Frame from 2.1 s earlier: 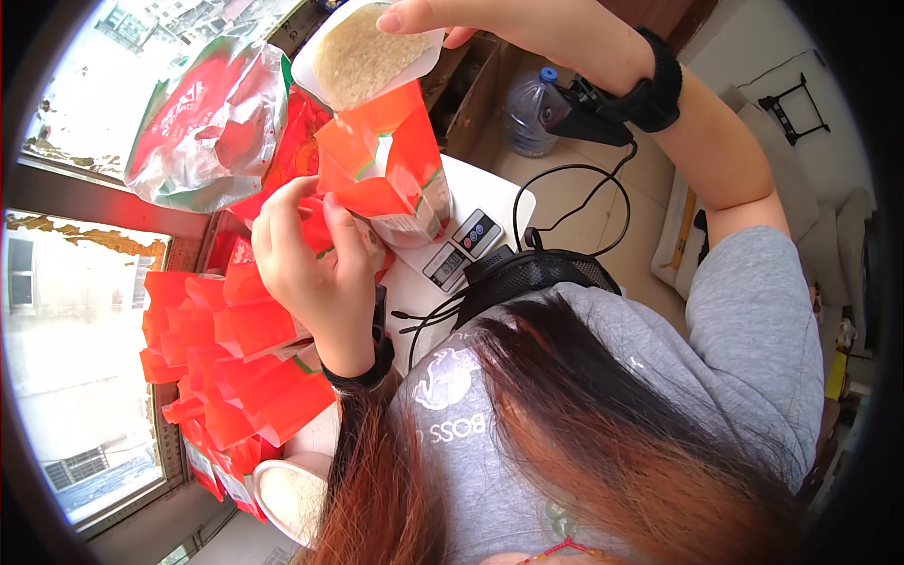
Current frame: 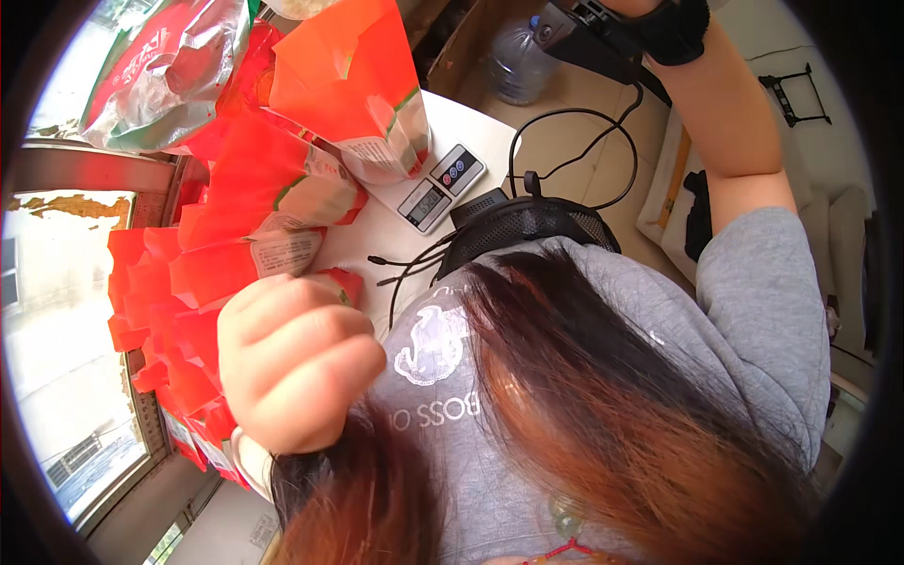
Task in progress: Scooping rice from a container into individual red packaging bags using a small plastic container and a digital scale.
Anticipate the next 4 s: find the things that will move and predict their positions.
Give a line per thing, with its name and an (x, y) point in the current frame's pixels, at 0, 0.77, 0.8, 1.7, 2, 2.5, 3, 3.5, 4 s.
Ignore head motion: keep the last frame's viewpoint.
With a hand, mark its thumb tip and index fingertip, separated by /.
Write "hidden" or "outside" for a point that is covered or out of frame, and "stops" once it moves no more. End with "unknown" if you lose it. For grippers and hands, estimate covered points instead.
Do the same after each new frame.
small translucent plastic scoop container: (299, 7) outside outside outside outside outside outside outside outside
left hand: (378, 398)/(371, 352) (427, 223)/(416, 225) (430, 222)/(418, 225) (308, 170)/(286, 153) (293, 176)/(281, 158) (306, 165)/(295, 157) (321, 159)/(310, 150) (330, 160)/(322, 149) (332, 161)/(324, 150)

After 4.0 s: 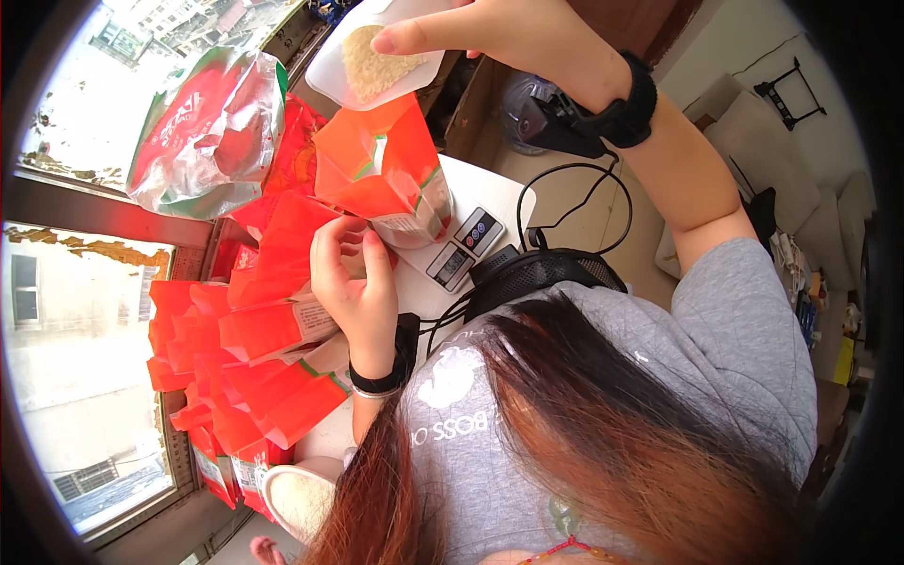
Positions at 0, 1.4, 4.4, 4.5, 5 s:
small translucent plastic scoop container: (376, 54) (379, 53) (317, 21) outside (207, 111)
left hand: (367, 230)/(359, 221) (363, 236)/(355, 226) (373, 243)/(361, 235) (380, 248)/(368, 240) (386, 247)/(375, 241)
right hand: (379, 43)/outside outside (336, 8)/outside (290, 4)/outside (234, 117)/(182, 101)

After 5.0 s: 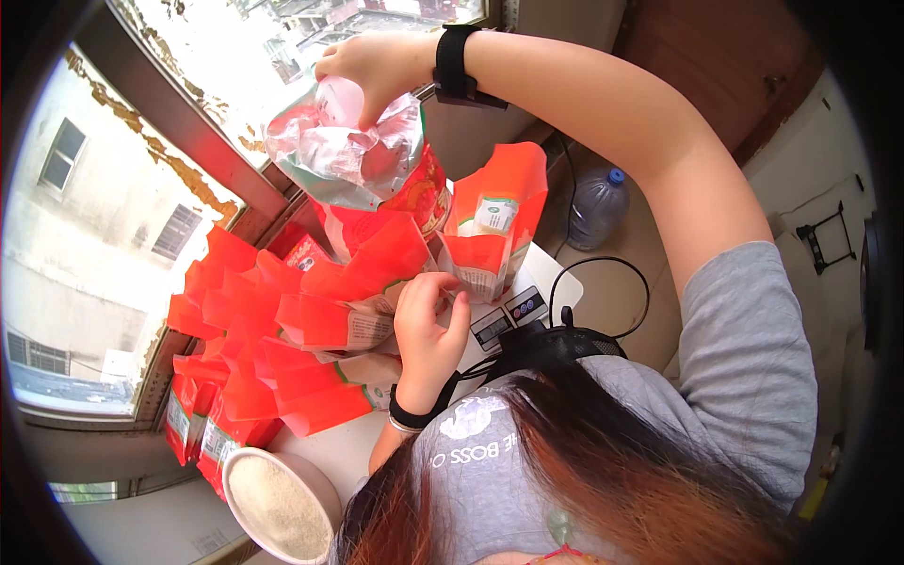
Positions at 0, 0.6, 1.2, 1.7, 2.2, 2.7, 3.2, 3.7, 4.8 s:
small translucent plastic scoop container: (340, 102) hidden hidden hidden hidden (521, 104) (521, 133) (525, 140) (504, 152)
right hand: (363, 120)/(320, 79) (312, 187)/(309, 186) (330, 174)/(330, 177) (315, 90)/(327, 93) (409, 11)/(422, 29) (548, 62)/(538, 54) (539, 120)/(533, 74) (538, 128)/(534, 75) (531, 106)/(530, 64)

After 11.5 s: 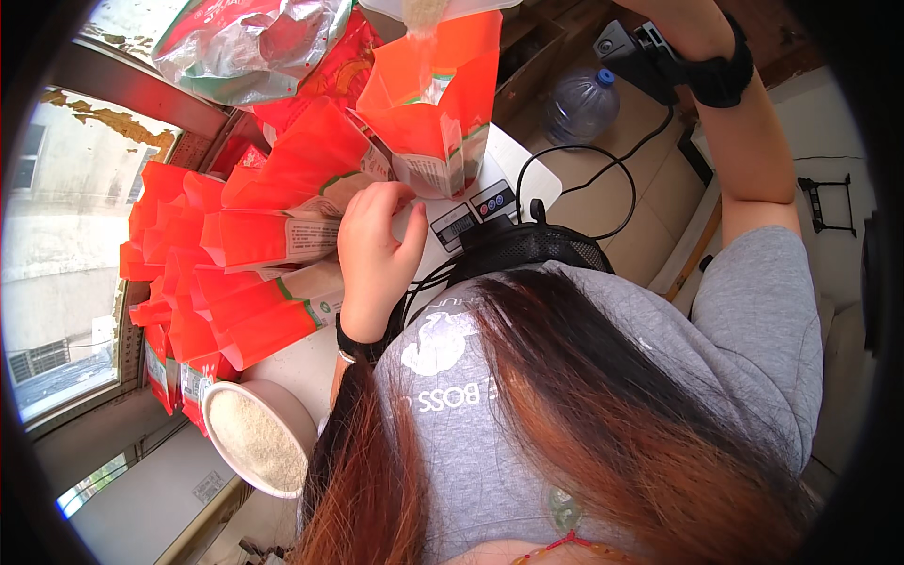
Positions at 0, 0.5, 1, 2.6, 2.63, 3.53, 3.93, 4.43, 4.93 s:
small translucent plastic scoop container: (435, 10) (431, 5) (566, 41) (503, 146) (503, 145) (503, 143) (498, 141) (500, 139) (508, 135)
red rice packaging bag: (432, 110) (432, 110) (432, 110) (432, 110) (432, 110) (365, 212) (308, 337) (247, 392) (171, 358)
left hand: (420, 207)/(408, 199) (420, 207)/(408, 198) (407, 214)/(397, 206) (416, 192)/(390, 181) (418, 185)/(388, 171) (341, 238)/(331, 228) (293, 360)/(287, 353) (237, 406)/(235, 408) (162, 367)/(169, 368)
right hand: outside outside (622, 44)/(592, 39) (521, 144)/(523, 146) (521, 144)/(523, 146) (519, 140)/(521, 143) (516, 138)/(517, 141) (517, 136)/(518, 141) (526, 133)/(527, 140)

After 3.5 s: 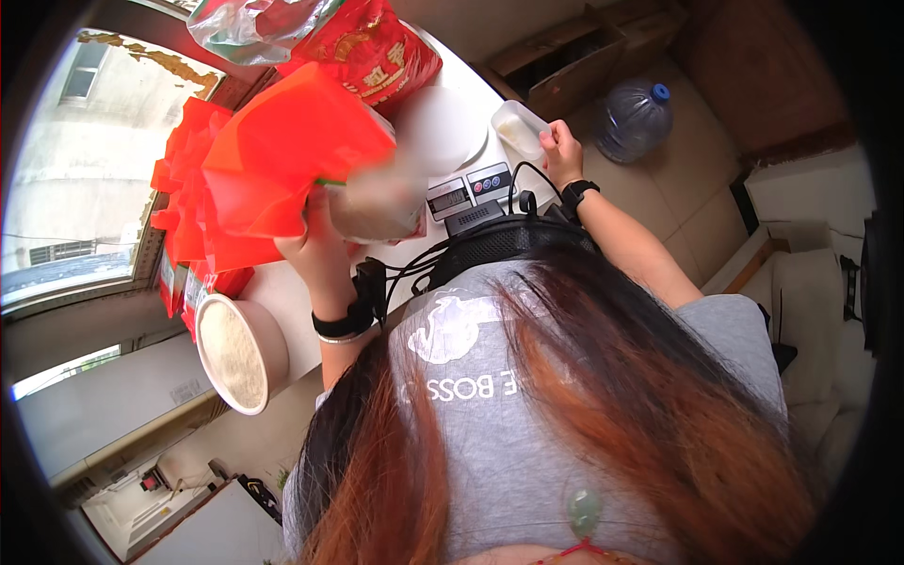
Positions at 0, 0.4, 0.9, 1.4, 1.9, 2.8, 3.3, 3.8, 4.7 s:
red rice packaging bag: (318, 162) (276, 264) (231, 307) (178, 265) (194, 254) (217, 267) (216, 269) (218, 273) (214, 277)
left hand: (316, 185)/(310, 175) (268, 285)/(266, 278) (223, 320)/(221, 321) (171, 273)/(176, 275) (192, 265)/(196, 263) (258, 267)/(247, 273) (257, 265)/(248, 275) (266, 266)/(254, 270) (256, 253)/(262, 276)

